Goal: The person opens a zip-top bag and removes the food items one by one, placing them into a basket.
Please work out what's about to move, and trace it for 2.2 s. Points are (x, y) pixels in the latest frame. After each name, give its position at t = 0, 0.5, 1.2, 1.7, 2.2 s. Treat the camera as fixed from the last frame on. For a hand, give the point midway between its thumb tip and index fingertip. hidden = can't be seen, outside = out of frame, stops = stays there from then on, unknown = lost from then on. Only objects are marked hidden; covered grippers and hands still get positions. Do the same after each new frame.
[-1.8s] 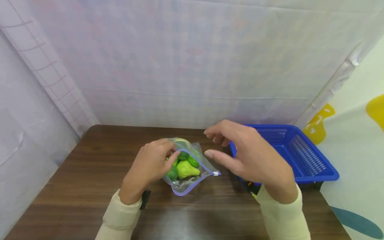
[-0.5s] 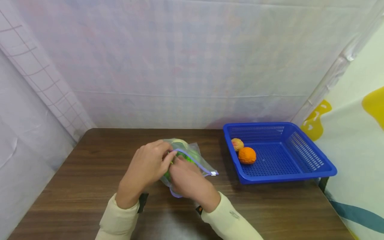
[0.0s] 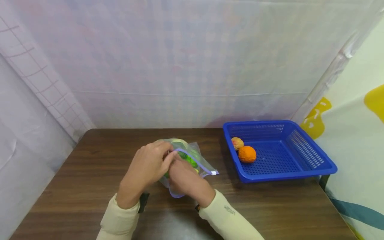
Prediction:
right hand: (166, 167) (166, 169) (163, 170) (164, 174) (167, 180)

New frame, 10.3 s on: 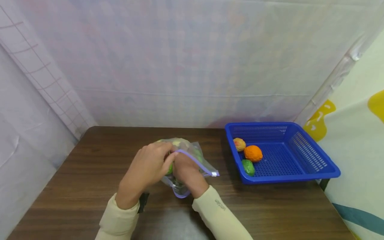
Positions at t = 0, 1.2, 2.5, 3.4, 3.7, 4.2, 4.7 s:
dark green avocado: hidden hidden (174, 175) (179, 178) (185, 177) (208, 168) (227, 148)
right hand: (173, 163) (173, 165) (170, 177) (171, 178) (176, 176) (197, 169) (218, 148)

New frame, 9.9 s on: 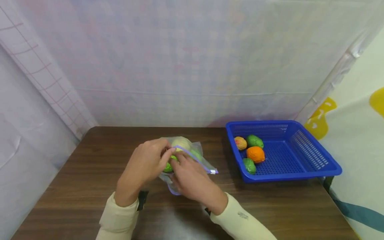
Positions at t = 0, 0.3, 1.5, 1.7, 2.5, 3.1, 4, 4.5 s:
light green pear-shaped chayote: hidden hidden (183, 173) (183, 172) (182, 171) (181, 174) (204, 160) (226, 147)
right hand: (169, 167) (173, 167) (180, 170) (180, 171) (181, 173) (180, 172) (199, 162) (220, 148)

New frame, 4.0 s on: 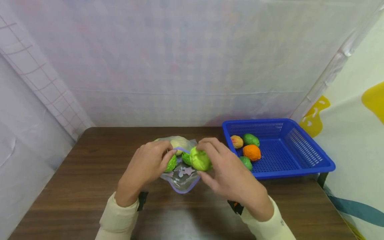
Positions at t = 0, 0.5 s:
light green pear-shaped chayote: (200, 159) (222, 145)
right hand: (195, 161) (216, 147)

